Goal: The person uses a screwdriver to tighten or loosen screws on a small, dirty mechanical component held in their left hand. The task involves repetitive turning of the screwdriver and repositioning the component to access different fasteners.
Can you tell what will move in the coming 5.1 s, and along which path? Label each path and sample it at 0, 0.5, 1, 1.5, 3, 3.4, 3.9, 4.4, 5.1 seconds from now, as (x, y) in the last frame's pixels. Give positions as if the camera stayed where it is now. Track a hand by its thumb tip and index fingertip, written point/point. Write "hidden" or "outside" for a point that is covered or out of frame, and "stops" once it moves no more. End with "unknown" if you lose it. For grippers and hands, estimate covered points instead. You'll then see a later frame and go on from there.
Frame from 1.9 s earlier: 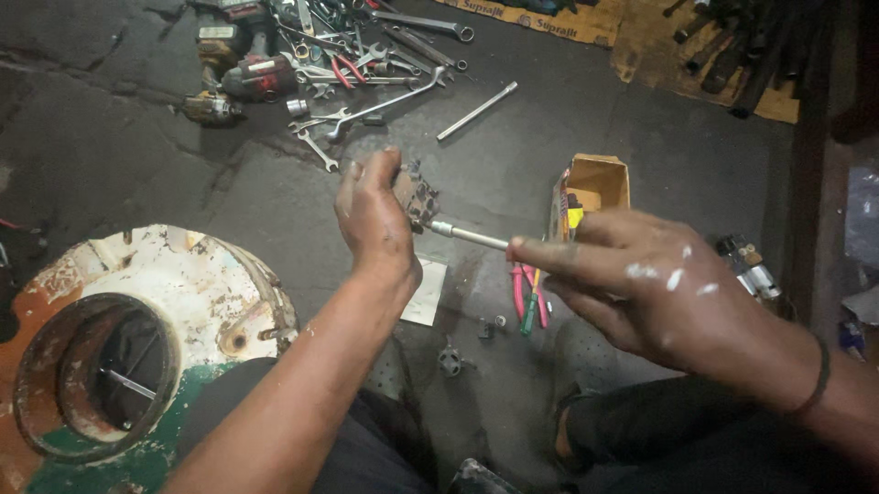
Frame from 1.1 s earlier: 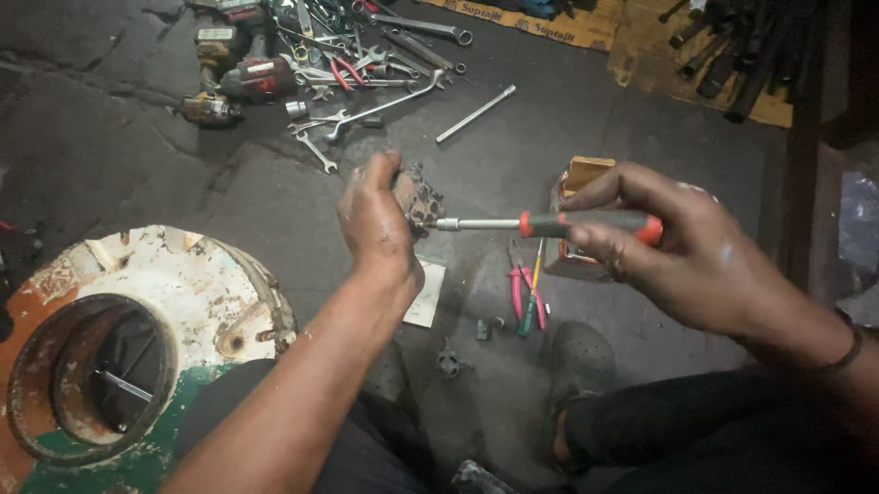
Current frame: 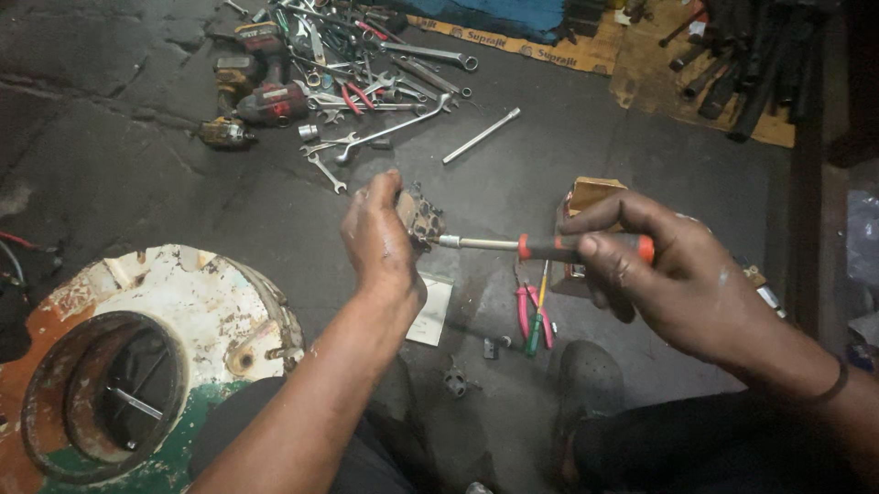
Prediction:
small dirty mechanical component: (419, 220) (419, 222) (417, 225) (449, 225) (425, 225) (427, 225) (429, 226) (429, 228) (436, 230)
left hand: (387, 173)/(396, 179) (388, 180)/(395, 192) (390, 180)/(399, 187) (421, 184)/(424, 191) (399, 179)/(405, 190) (399, 179)/(404, 191) (404, 185)/(410, 193) (401, 185)/(410, 197) (410, 186)/(414, 197)
right hand: (585, 251)/(569, 242) (584, 253)/(575, 219) (573, 281)/(553, 251) (600, 220)/(585, 208) (601, 246)/(594, 229) (596, 259)/(597, 211) (596, 270)/(585, 247) (593, 270)/(587, 222) (597, 255)/(602, 211)

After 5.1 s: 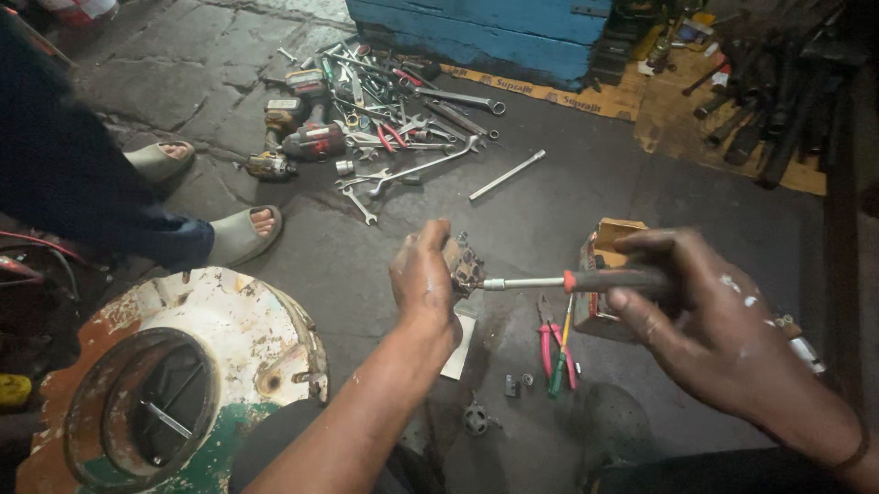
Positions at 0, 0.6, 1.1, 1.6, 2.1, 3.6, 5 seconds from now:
red and black handled socket screwdriver: (584, 281) (582, 292) (583, 290) (585, 291) (605, 269) (573, 309) (560, 317)
small dirty mechanical component: (463, 265) (462, 264) (461, 264) (461, 263) (461, 254) (541, 281) (529, 276)
left hand: (440, 222)/(443, 232) (439, 222)/(444, 233) (438, 220)/(439, 231) (437, 219)/(440, 230) (433, 209)/(440, 218) (527, 243)/(530, 248) (515, 235)/(514, 247)
right hand: (622, 297)/(627, 254) (624, 298)/(621, 271) (623, 309)/(625, 268) (626, 323)/(616, 282) (634, 290)/(620, 278) (544, 317)/(555, 314) (552, 327)/(569, 318)

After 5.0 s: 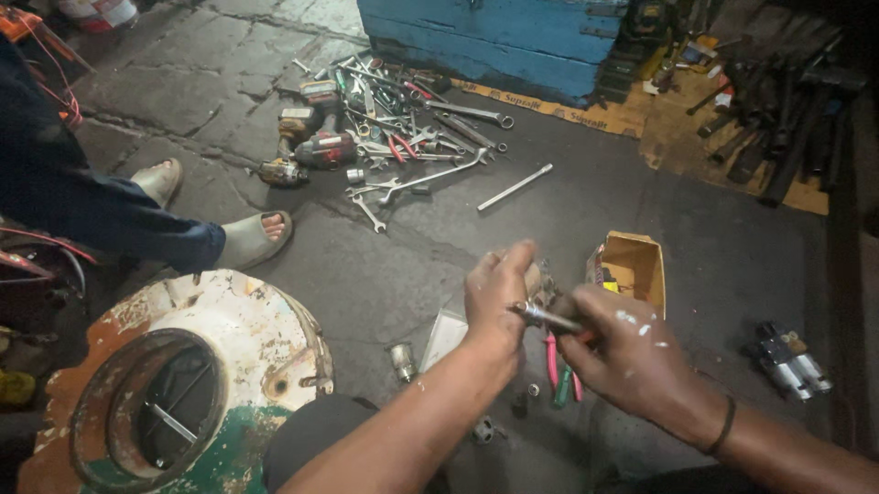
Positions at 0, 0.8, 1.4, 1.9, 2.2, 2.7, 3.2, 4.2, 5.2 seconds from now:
red and black handled socket screwdriver: (570, 327) (581, 282) (589, 249) (561, 320) (550, 327) (558, 321) (555, 327) (553, 324) (567, 313)
small dirty mechanical component: (538, 285) (485, 232) (474, 238) (460, 249) (460, 245) (465, 239) (467, 240) (482, 249) (471, 250)
left hand: (526, 245)/(524, 257) (447, 178)/(466, 192) (441, 187)/(459, 203) (428, 200)/(442, 217) (430, 202)/(444, 215) (440, 199)/(450, 207) (446, 199)/(457, 201) (465, 208)/(466, 211) (453, 214)/(459, 225)
right hand: (562, 336)/(579, 327) (446, 339)/(467, 349) (578, 256)/(565, 232) (564, 349)/(533, 294) (554, 352)/(522, 297) (555, 344)/(526, 292) (558, 342)/(530, 302) (564, 354)/(538, 311) (598, 335)/(568, 297)

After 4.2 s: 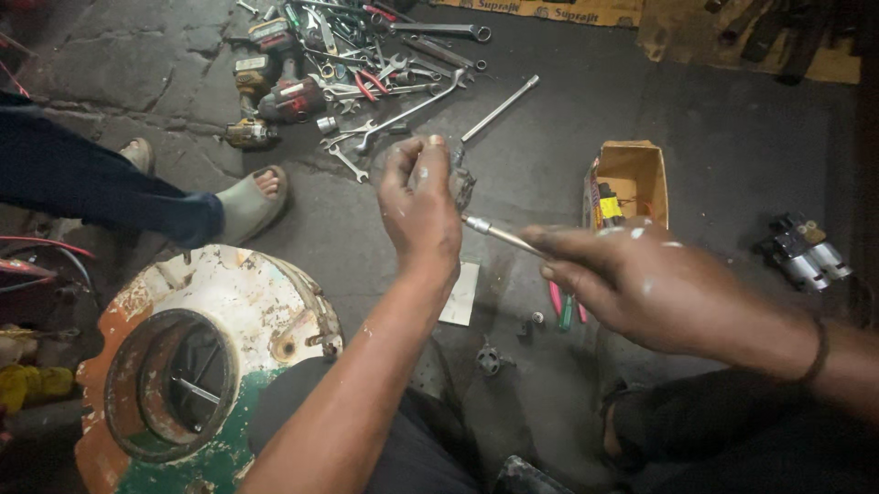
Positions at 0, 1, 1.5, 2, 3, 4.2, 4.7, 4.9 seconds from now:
red and black handled socket screwdriver: (543, 252) (555, 240) (558, 221) (536, 243) (505, 244) (553, 203) (539, 231) (535, 226)
small dirty mechanical component: (459, 184) (448, 187) (432, 186) (441, 187) (431, 202) (424, 181) stops
left hand: (432, 142)/(436, 145) (422, 151)/(432, 162) (398, 146)/(411, 155) (412, 147)/(417, 155) (404, 162)/(410, 171) (382, 137)/(402, 148) (390, 151)/(402, 156) (381, 149)/(398, 153)
right hand: (555, 282)/(527, 241) (589, 258)/(556, 222) (612, 216)/(557, 205) (570, 282)/(534, 226) (578, 279)/(518, 239) (613, 185)/(563, 191) (565, 268)/(530, 215) (572, 255)/(534, 204)

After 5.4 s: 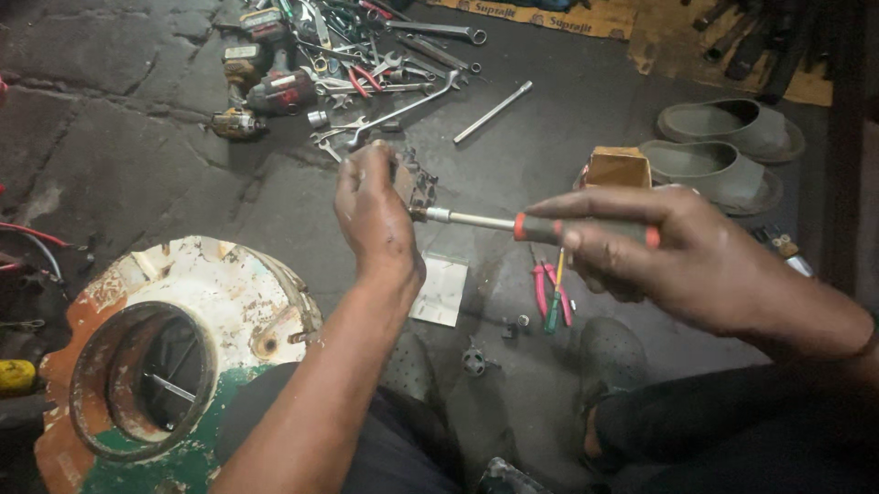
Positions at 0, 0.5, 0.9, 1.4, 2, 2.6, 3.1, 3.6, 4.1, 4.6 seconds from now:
red and black handled socket screwdriver: (538, 229) (539, 212) (538, 234) (537, 221) (522, 226) (528, 235) (543, 218) (516, 222) (527, 222) (516, 227)
small dirty mechanical component: (415, 187) (410, 178) (416, 186) (408, 181) (415, 183) (418, 187) (417, 182) (411, 187) (400, 189) (398, 192)
left hand: (376, 149)/(388, 155) (369, 143)/(386, 150) (381, 148)/(393, 157) (364, 137)/(380, 144) (379, 143)/(391, 149) (383, 148)/(395, 153) (376, 142)/(389, 145) (375, 151)/(387, 156) (360, 150)/(374, 155) (355, 150)/(372, 158)
right hand: (567, 245)/(543, 223) (571, 230)/(535, 199) (565, 268)/(527, 215) (590, 200)/(527, 219) (574, 273)/(520, 229) (565, 273)/(518, 216) (599, 188)/(557, 223) (562, 260)/(510, 226) (573, 195)/(553, 225) (544, 273)/(537, 247)

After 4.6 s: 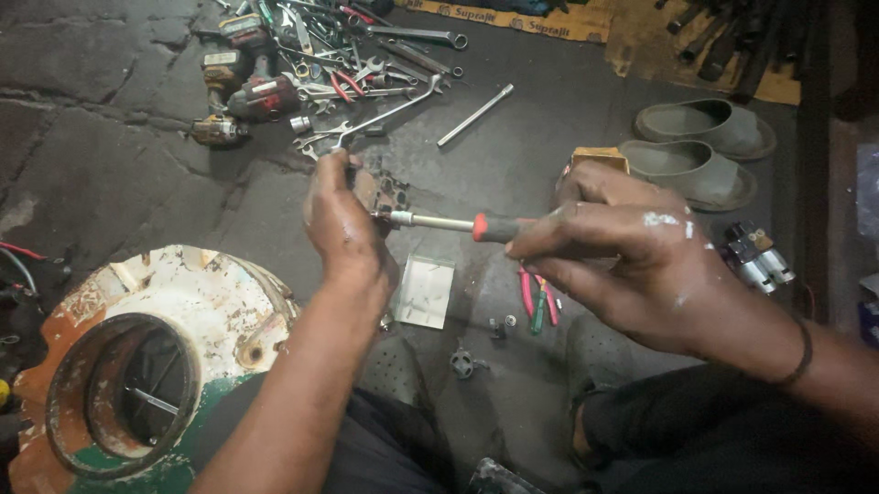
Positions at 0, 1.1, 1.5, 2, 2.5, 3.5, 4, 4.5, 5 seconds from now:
red and black handled socket screwdriver: (497, 228) (507, 216) (509, 223) (506, 229) (516, 222) (523, 208) (524, 210) stops
left hand: (336, 155)/(354, 162) (337, 151)/(357, 153) (336, 150)/(351, 155) (343, 153)/(358, 160) (344, 149)/(363, 154) (349, 150)/(365, 154) (348, 150)/(366, 157) (352, 152)/(369, 161) (356, 156)/(372, 165)
right hand: (526, 273)/(519, 247) (549, 262)/(531, 239) (563, 193)/(514, 211) (545, 273)/(524, 250) (580, 191)/(547, 208) (591, 195)/(568, 192) (577, 226)/(571, 177) (582, 217)/(575, 185) (597, 195)/(566, 191)

